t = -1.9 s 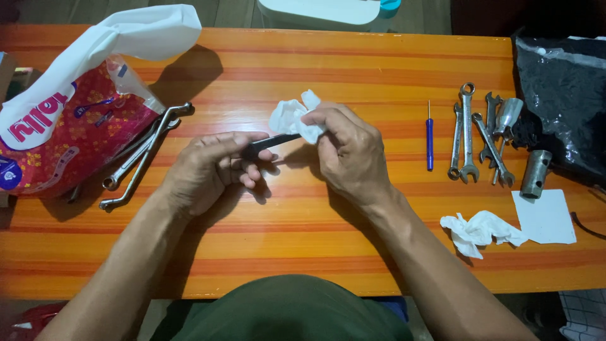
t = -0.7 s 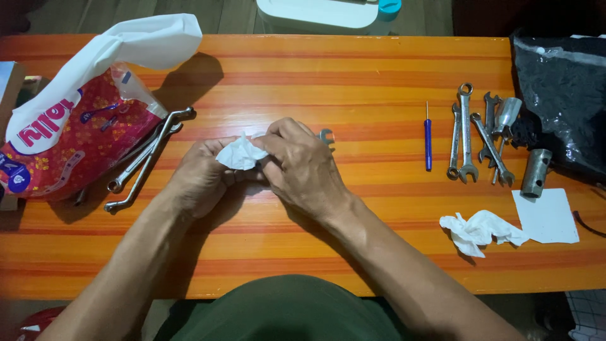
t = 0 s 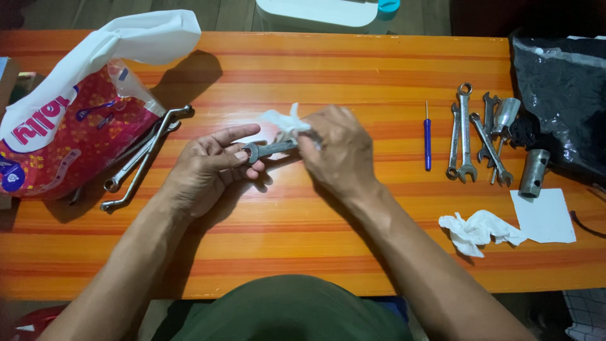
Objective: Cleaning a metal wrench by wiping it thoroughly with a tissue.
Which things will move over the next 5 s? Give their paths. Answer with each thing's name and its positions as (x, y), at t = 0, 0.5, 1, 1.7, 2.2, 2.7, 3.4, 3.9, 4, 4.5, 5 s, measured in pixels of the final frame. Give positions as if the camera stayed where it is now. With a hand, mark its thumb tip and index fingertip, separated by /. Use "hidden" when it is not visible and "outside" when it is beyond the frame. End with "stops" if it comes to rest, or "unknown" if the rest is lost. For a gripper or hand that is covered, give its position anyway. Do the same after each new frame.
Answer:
crumpled white tissue: (285, 124) (302, 134) (316, 135) (297, 137) (294, 140) (294, 140) (297, 137) (297, 137) (297, 138) (294, 136) (267, 139)
left hand: (246, 154)/(258, 129) (250, 152)/(263, 139) (257, 159)/(266, 144) (266, 166)/(273, 145) (276, 161)/(280, 149) (276, 161)/(276, 152) (273, 159)/(276, 151) (272, 159)/(272, 147) (273, 160)/(274, 149) (272, 161)/(275, 150) (268, 163)/(267, 125)
right hand: (302, 132)/(301, 128) (320, 145)/(317, 132) (326, 145)/(320, 138) (309, 149)/(304, 134) (309, 150)/(299, 136) (308, 162)/(295, 135) (331, 165)/(308, 135) (328, 161)/(308, 134) (329, 162)/(308, 135) (322, 161)/(306, 136) (294, 166)/(275, 138)

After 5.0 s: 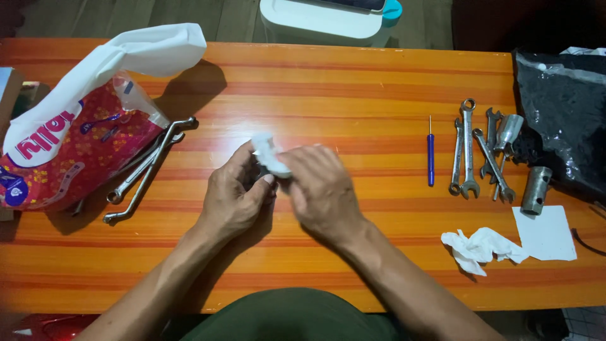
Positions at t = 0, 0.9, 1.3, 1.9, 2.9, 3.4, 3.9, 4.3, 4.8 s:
dark metal open-end wrench: (276, 169) (279, 166) (291, 169) (291, 163) (283, 165) (294, 166) (277, 155) (278, 155) (274, 150)
crumpled white tissue: (270, 155) (286, 157) (364, 146) (255, 146) (278, 169) (263, 173) (302, 149) stops
left hand: (270, 178)/(270, 140) (273, 178)/(270, 142) (266, 176)/(268, 145) (275, 171)/(279, 157) (273, 173)/(270, 139) (275, 173)/(279, 150) (256, 157)/(257, 144) (257, 157)/(258, 144) (238, 147)/(244, 137)
right hand: (296, 182)/(278, 155) (317, 184)/(299, 159) (398, 163)/(381, 147) (287, 172)/(268, 153) (296, 178)/(282, 160) (284, 181)/(269, 154) (319, 145)/(310, 131) (314, 161)/(300, 136) (304, 159)/(297, 144)

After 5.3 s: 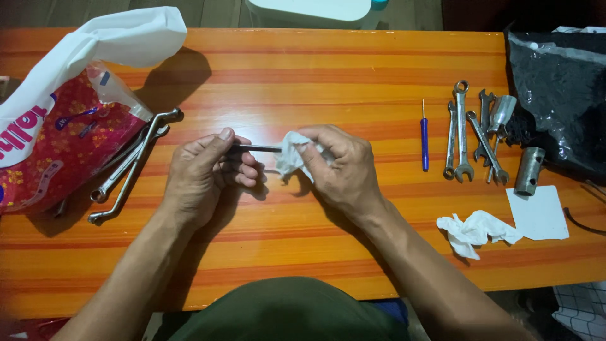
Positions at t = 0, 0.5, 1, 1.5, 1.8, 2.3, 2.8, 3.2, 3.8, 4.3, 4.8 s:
dark metal open-end wrench: (267, 149) (262, 151) (259, 152) (256, 153) (254, 154) (259, 153) (252, 157) (265, 154) (273, 149) (276, 149) (257, 148)
crumpled white tissue: (295, 153) (280, 158) (231, 151) (236, 149) (251, 149) (264, 157) (257, 159) (288, 151) (315, 126) (233, 146) (266, 143)
left hand: (225, 133)/(243, 147) (221, 135)/(244, 135) (237, 150)/(246, 156) (235, 147)/(248, 128) (228, 139)/(246, 136) (220, 133)/(241, 149) (215, 133)/(231, 151) (216, 131)/(240, 148) (241, 147)/(245, 160) (241, 145)/(245, 161) (223, 134)/(236, 159)
right hand: (303, 140)/(293, 135) (301, 147)/(284, 152) (258, 161)/(241, 131) (253, 164)/(240, 141) (264, 166)/(255, 147) (281, 163)/(269, 146) (268, 166)/(257, 148) (295, 155)/(281, 144) (317, 124)/(305, 114) (261, 150)/(235, 130) (279, 159)/(261, 131)

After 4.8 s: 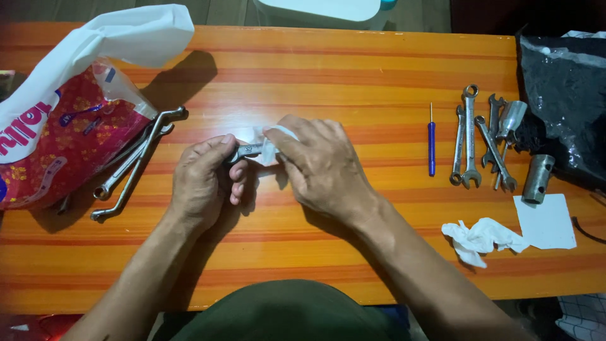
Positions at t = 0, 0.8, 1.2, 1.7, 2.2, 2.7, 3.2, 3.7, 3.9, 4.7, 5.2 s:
dark metal open-end wrench: (261, 149) (258, 152) (266, 149) (270, 158) (281, 160) (285, 151) (267, 154) (270, 154) (270, 158) (272, 155) (252, 162)
crumpled white tissue: (271, 144) (252, 152) (276, 153) (289, 164) (300, 140) (226, 149) (277, 148) (284, 153) (278, 159) (282, 157) (252, 164)
left hand: (227, 135)/(240, 159) (222, 137)/(244, 154) (217, 136)/(234, 159) (221, 137)/(253, 151) (236, 141)/(252, 165) (229, 149)/(241, 158) (222, 137)/(252, 154) (219, 136)/(247, 155) (220, 137)/(249, 156) (225, 139)/(238, 149) (228, 134)/(242, 152)
right hand: (284, 161)/(266, 132) (275, 163)/(254, 131) (302, 157)/(283, 133) (298, 164)/(291, 166) (315, 138)/(314, 149) (250, 176)/(231, 133) (292, 155)/(285, 132) (298, 158)/(287, 137) (297, 173)/(279, 141) (295, 168)/(282, 143) (266, 173)/(244, 145)

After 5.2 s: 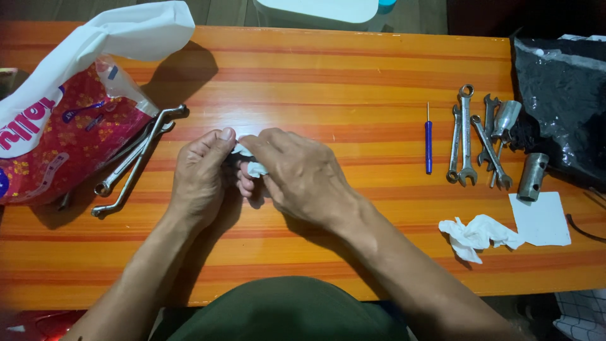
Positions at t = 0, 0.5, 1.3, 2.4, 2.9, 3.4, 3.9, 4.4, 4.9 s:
dark metal open-end wrench: (250, 158) (247, 156) (251, 154) (267, 155) (257, 155) (266, 150) (241, 144) (248, 152) (263, 155)
crumpled white tissue: (250, 159) (248, 157) (250, 152) (294, 160) (259, 151) (279, 148) (280, 159) (278, 146) (276, 125)
left hand: (226, 130)/(241, 148) (220, 128)/(244, 153) (220, 129)/(241, 152) (224, 137)/(241, 146) (239, 138)/(255, 163) (222, 130)/(241, 156) (252, 156)/(260, 151) (251, 146)/(262, 153) (260, 161)/(275, 165)
right hand: (264, 168)/(242, 140) (263, 170)/(244, 128) (269, 164)/(247, 137) (298, 164)/(278, 155) (282, 166)/(263, 131) (303, 159)/(281, 131) (281, 159)/(272, 149) (279, 147)/(280, 134) (277, 126)/(280, 106)

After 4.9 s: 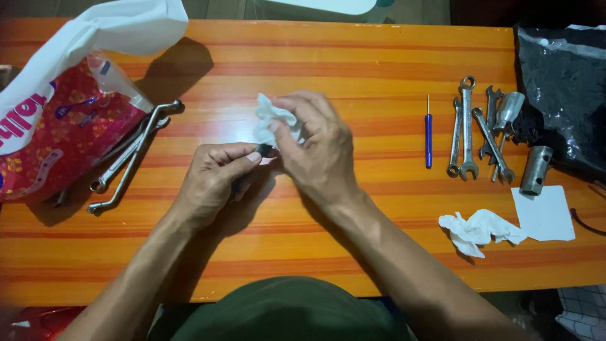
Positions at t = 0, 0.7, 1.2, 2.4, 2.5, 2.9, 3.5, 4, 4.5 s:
crumpled white tissue: (275, 121) (293, 133) (292, 144) (306, 124) (303, 132) (277, 152) (288, 144) (282, 137) (276, 141)
left hand: (259, 158)/(274, 162) (261, 161)/(273, 161) (262, 163)/(267, 178) (260, 164)/(273, 165) (260, 165)/(275, 163) (255, 163)/(262, 174) (252, 151)/(262, 156) (256, 155)/(273, 152) (251, 160)/(274, 157)
right hand: (275, 122)/(278, 103) (306, 111)/(288, 117) (276, 135)/(275, 151) (296, 125)/(297, 106) (305, 130)/(294, 127) (267, 143)/(266, 151) (285, 153)/(278, 141) (283, 134)/(288, 124) (274, 131)/(277, 114)

